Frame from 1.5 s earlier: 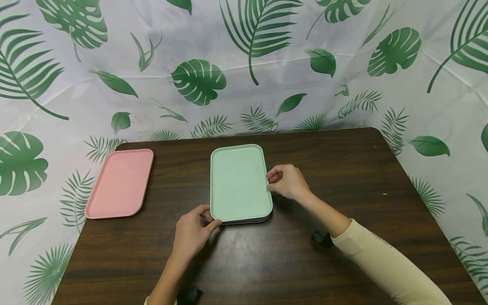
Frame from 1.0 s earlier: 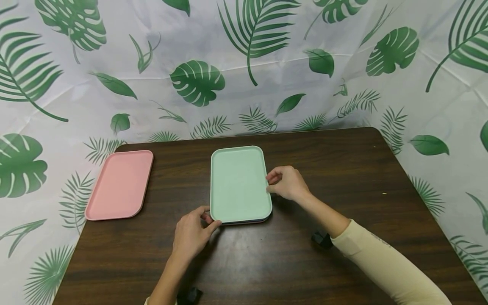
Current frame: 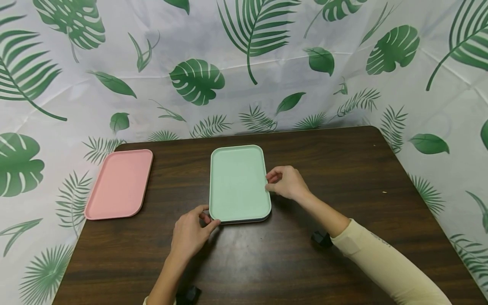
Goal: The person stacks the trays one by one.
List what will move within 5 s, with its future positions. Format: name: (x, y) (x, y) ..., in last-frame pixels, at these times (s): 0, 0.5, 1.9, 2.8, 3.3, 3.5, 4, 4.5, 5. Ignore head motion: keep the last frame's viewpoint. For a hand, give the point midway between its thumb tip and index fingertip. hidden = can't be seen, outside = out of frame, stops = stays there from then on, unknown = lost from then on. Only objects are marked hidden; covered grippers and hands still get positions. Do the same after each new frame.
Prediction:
left hand: (217, 214) (217, 214) (99, 211) (82, 217) (88, 215) (87, 216) (87, 213) (88, 211) (92, 217)
right hand: (268, 183) (267, 180) (201, 176) (163, 197) (156, 199) (153, 199) (147, 201) (145, 200) (152, 199)

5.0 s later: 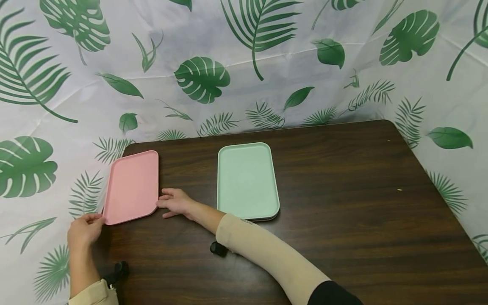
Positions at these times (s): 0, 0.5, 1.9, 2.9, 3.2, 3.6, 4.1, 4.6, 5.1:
pink tray: (133, 187) (137, 190) (143, 172) (183, 160) (197, 159) (211, 161) (225, 165) (238, 173) (243, 177)
left hand: (104, 216) (109, 218) (118, 206) (157, 193) (170, 192) (184, 193) (198, 199) (210, 205) (216, 209)
right hand: (160, 198) (162, 201) (171, 186) (214, 177) (230, 178) (244, 180) (261, 184) (273, 194) (278, 197)

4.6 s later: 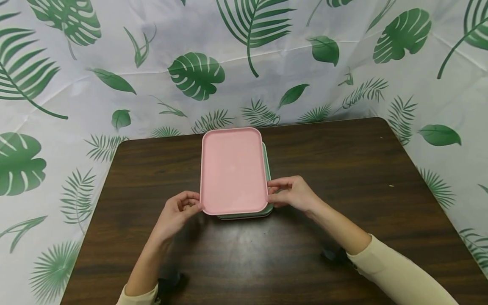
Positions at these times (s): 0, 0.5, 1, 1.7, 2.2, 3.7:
pink tray: (233, 170) (238, 174) (239, 175) (241, 178) (240, 177) hidden
left hand: (205, 202) (211, 206) stops

